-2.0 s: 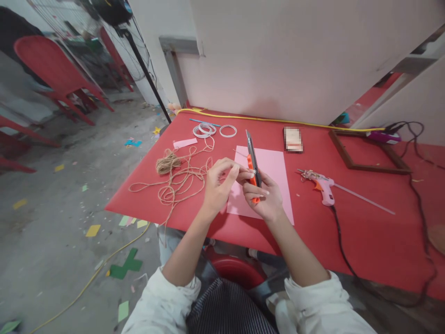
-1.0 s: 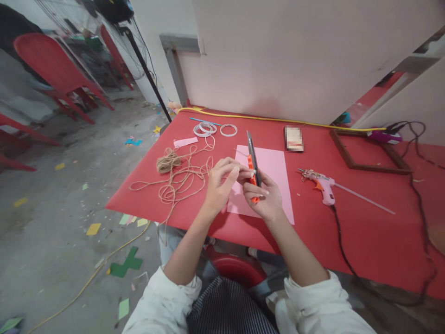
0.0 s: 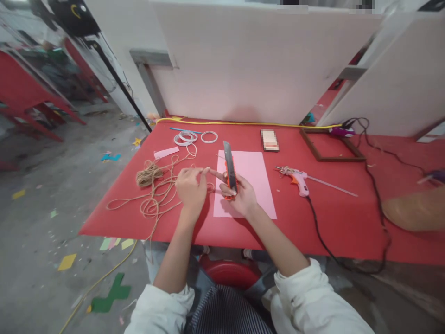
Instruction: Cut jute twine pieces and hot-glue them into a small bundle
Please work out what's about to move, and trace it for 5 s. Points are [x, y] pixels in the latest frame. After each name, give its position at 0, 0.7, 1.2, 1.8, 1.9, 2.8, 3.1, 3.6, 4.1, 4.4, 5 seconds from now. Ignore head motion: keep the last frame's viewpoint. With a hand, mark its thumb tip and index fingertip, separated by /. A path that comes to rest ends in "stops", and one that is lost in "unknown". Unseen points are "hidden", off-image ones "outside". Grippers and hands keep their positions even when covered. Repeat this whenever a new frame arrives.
orange utility knife: [229, 170] [306, 178] [305, 172] [244, 170] [237, 165] [229, 174] [240, 168] [250, 162] [225, 175] [236, 166] [243, 164]
long tangled jute twine: [156, 188] [155, 187] [154, 187] [155, 188] [155, 188] [155, 193] [156, 192] [155, 192] [165, 193] [164, 190] [163, 187]
left hand: [208, 168]/[207, 172] [197, 161]/[196, 162] [190, 163]/[193, 162] [207, 189]/[203, 190] [206, 183]/[204, 187] [185, 197]/[192, 194] [182, 207]/[178, 200] [187, 185]/[191, 181] [181, 161]/[182, 159] [190, 143]/[189, 141] [235, 165]/[236, 159]
right hand: [231, 172]/[226, 178] [297, 184]/[307, 179] [298, 180]/[307, 176] [239, 177]/[246, 176] [232, 172]/[238, 174] [218, 188]/[227, 186] [228, 179]/[236, 178] [237, 173]/[244, 173] [215, 189]/[222, 186] [226, 177]/[230, 177] [237, 166]/[240, 168]

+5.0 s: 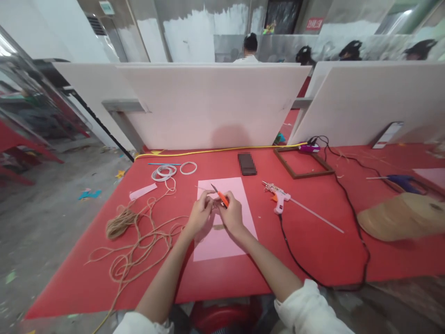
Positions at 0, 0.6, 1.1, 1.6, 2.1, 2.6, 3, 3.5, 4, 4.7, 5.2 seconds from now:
orange utility knife: [222, 198] [230, 193] [231, 194] [237, 173] [236, 168] [235, 168] [233, 168] [235, 187] [240, 184] [247, 185] [250, 184]
long tangled jute twine: [136, 241] [140, 231] [137, 233] [133, 238] [129, 240] [130, 239] [129, 240] [131, 240] stops
left hand: [214, 200]/[216, 193] [215, 199]/[217, 209] [216, 201]/[217, 212] [211, 200]/[209, 209] [206, 198]/[205, 207] [207, 199]/[206, 207] [209, 198]/[206, 208] [212, 198]/[221, 206] [218, 208]/[218, 206] [213, 201]/[212, 202] [213, 201]/[213, 203]
right hand: [216, 201]/[220, 202] [220, 197]/[223, 199] [220, 198]/[223, 199] [234, 178]/[236, 179] [237, 174]/[237, 169] [236, 173]/[235, 168] [230, 175]/[230, 172] [221, 197]/[232, 198] [226, 193]/[237, 194] [230, 192]/[241, 194] [230, 192]/[242, 194]

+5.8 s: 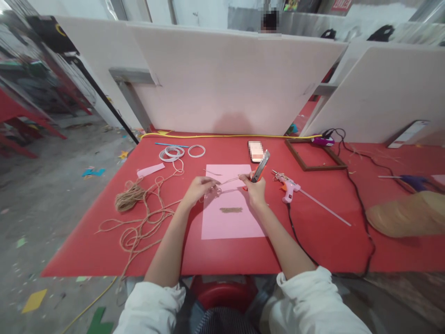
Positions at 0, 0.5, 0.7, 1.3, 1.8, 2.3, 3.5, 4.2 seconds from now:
orange utility knife: [259, 169] [257, 170] [247, 172] [248, 170] [247, 170] [248, 170] [243, 197] [242, 192]
left hand: [218, 183]/[220, 184] [217, 180]/[219, 181] [227, 181]/[230, 183] [226, 184]/[227, 191] [228, 184]/[226, 190] [226, 183]/[224, 188] [211, 202]/[213, 195] [216, 205]/[215, 205]
right hand: [240, 176]/[252, 179] [237, 177]/[249, 180] [229, 182]/[241, 184] [232, 180]/[242, 182] [229, 183]/[241, 182] [231, 181]/[242, 182] [237, 213]/[243, 209] [235, 205]/[242, 204]

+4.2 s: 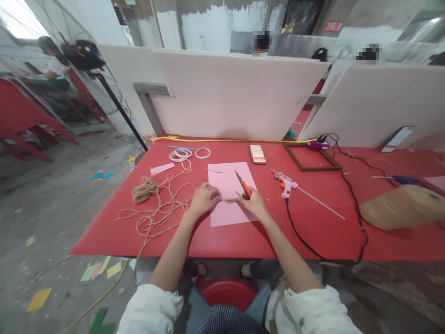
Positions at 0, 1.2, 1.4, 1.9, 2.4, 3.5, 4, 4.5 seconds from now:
orange utility knife: [244, 186] [243, 182] [243, 182] [243, 182] [242, 182] [228, 182] [248, 168] [248, 172]
left hand: [221, 199]/[220, 198] [222, 199]/[223, 200] [223, 199]/[224, 200] [223, 198]/[224, 200] [222, 199]/[223, 199] [224, 183]/[224, 185] [231, 175]/[233, 183] [231, 181]/[231, 190]
right hand: [238, 199]/[244, 198] [245, 197]/[245, 191] [246, 197]/[245, 191] [247, 196]/[246, 191] [246, 197]/[246, 191] [232, 185]/[234, 186] [232, 176]/[242, 178] [233, 176]/[241, 178]

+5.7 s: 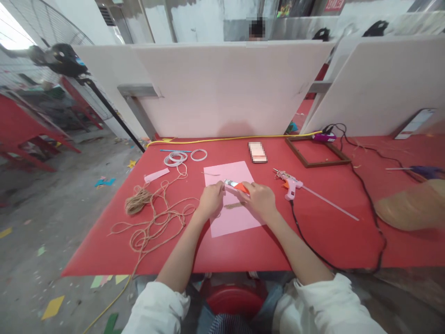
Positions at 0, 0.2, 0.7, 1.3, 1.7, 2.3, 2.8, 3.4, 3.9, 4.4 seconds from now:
orange utility knife: [239, 187] [240, 188] [263, 170] [239, 185] stops
left hand: [220, 192]/[224, 192] [222, 192]/[225, 193] [237, 206]/[238, 205] [211, 189]/[216, 183] [218, 188]/[221, 196] [202, 187]/[206, 191] [217, 197]/[217, 199] [221, 202]/[222, 203] [223, 201]/[221, 203] [214, 193]/[217, 193]
right hand: [238, 190]/[244, 189] [237, 190]/[243, 187] [258, 173]/[263, 169] [240, 188]/[241, 180] [234, 184]/[232, 180] [233, 195]/[234, 197] [236, 198]/[237, 201] [243, 196]/[241, 198] [288, 186]/[298, 193] [288, 189]/[290, 190]

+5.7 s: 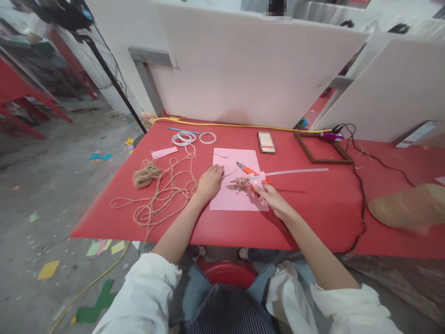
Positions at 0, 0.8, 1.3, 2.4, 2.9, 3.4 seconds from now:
right hand: [252, 184]/[251, 191] [246, 186]/[246, 186] [247, 184]/[246, 183] [249, 188]/[247, 183] [253, 185]/[255, 189] [248, 186]/[248, 185]

